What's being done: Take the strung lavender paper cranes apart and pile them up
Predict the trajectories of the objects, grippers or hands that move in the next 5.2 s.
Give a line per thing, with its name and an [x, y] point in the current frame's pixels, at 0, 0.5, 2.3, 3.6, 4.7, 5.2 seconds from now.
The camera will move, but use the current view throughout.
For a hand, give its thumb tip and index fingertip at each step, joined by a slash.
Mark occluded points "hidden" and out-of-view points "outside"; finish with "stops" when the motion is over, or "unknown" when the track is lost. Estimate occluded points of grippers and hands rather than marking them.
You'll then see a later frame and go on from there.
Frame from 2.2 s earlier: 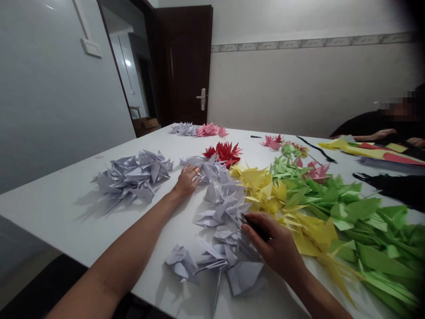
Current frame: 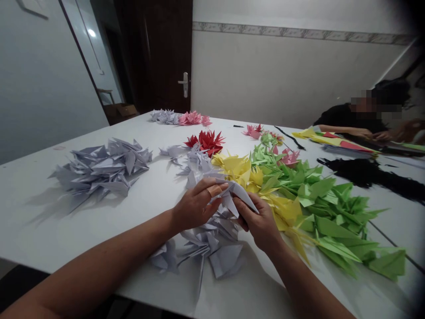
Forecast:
small black thread snips: [242, 219] [250, 214] [232, 203] [236, 200] [238, 200] [236, 207]
lavender paper crane: [236, 195] [210, 171] [94, 142] hidden hidden hidden
lavender paper crane: hidden hidden hidden hidden [179, 177] [209, 180]
left hand: [220, 198]/[232, 186] [216, 184]/[207, 165] [118, 140]/[91, 124] [190, 161]/[186, 157] [176, 185]/[176, 175] [210, 184]/[203, 168]
right hand: [234, 197]/[234, 204] [246, 195]/[244, 192] [229, 203]/[231, 199] [229, 199]/[228, 197] [231, 200]/[232, 196] [225, 207]/[223, 200]

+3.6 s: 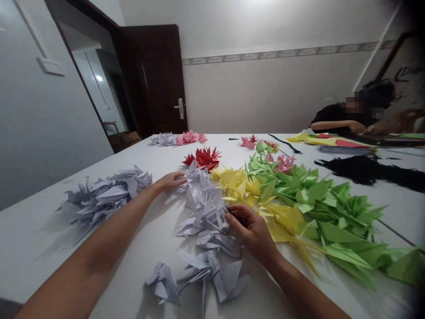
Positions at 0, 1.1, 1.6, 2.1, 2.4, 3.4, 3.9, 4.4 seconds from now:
small black thread snips: [234, 215] [236, 215] [234, 222] [230, 225] [232, 223] [235, 225] [236, 214] [235, 217]
lavender paper crane: hidden [178, 197] [206, 197] [209, 206] [213, 209] [215, 215] [174, 179] hidden
left hand: [189, 180]/[186, 176] [176, 205]/[175, 195] [207, 201]/[200, 186] [211, 206]/[210, 196] [215, 214]/[212, 194] [216, 224]/[222, 206] [177, 183]/[164, 167] unknown
right hand: [226, 215]/[226, 213] [229, 215]/[230, 211] [223, 223]/[222, 216] [223, 225]/[221, 219] [226, 223]/[224, 216] [225, 226]/[223, 219] [231, 218]/[233, 210] [228, 221]/[229, 214]

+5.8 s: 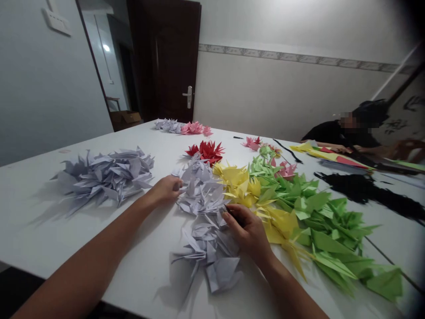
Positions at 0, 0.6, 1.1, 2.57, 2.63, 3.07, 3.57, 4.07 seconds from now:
lavender paper crane: [184, 183] [214, 202] [219, 209] [202, 181] [191, 176] [138, 161] [132, 159] [132, 159]
left hand: [182, 192]/[183, 189] [210, 206]/[215, 199] [218, 218]/[225, 210] [204, 183]/[199, 176] [196, 176]/[190, 171] [146, 154]/[139, 157] [142, 157]/[119, 136] [182, 182]/[183, 178]

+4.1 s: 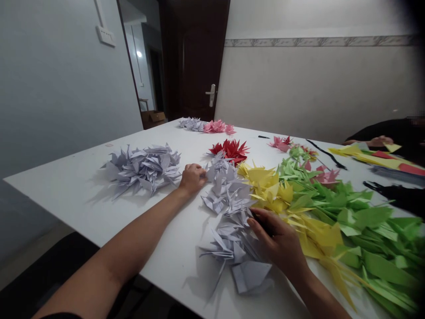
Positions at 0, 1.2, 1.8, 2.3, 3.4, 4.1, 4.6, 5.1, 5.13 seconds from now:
lavender paper crane: [210, 174] [246, 193] [243, 195] [248, 209] [188, 163] stops
lavender paper crane: hidden hidden hidden hidden hidden [240, 195] [248, 203] stops
left hand: [206, 177]/[207, 175] [248, 203]/[241, 199] [231, 202]/[238, 204] [243, 210]/[247, 216] [195, 176]/[197, 170] [233, 198]/[237, 203] [242, 214]/[243, 218] stops

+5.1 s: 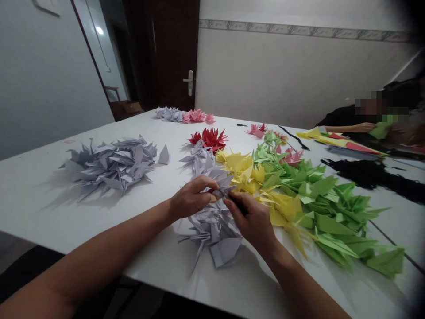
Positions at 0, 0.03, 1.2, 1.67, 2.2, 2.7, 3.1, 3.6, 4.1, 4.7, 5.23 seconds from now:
small black thread snips: [238, 204] [238, 204] [235, 199] [235, 197] [237, 199] [237, 201] [240, 195] [240, 197] [241, 203] [245, 193] [288, 258]
lavender paper crane: [221, 190] [221, 190] [219, 178] [205, 163] [151, 155] hidden hidden hidden hidden hidden hidden
lavender paper crane: hidden hidden hidden hidden hidden [192, 158] [219, 171] [227, 184] [226, 192] [217, 181] [205, 171]
left hand: [215, 200]/[216, 201] [215, 200]/[215, 201] [219, 184]/[211, 182] [203, 170]/[195, 171] [170, 160]/[162, 151] [182, 163]/[184, 158] [204, 172]/[206, 167] [216, 194]/[223, 179] [212, 196]/[226, 184] [201, 179]/[207, 174] [190, 174]/[200, 168]
right hand: [229, 201]/[226, 196] [228, 201]/[226, 196] [229, 199]/[226, 195] [230, 199]/[229, 194] [229, 201]/[229, 195] [227, 201]/[227, 195] [233, 198]/[234, 190] [232, 196]/[231, 192] [229, 199]/[227, 202] [235, 193]/[235, 185] [276, 251]/[270, 237]

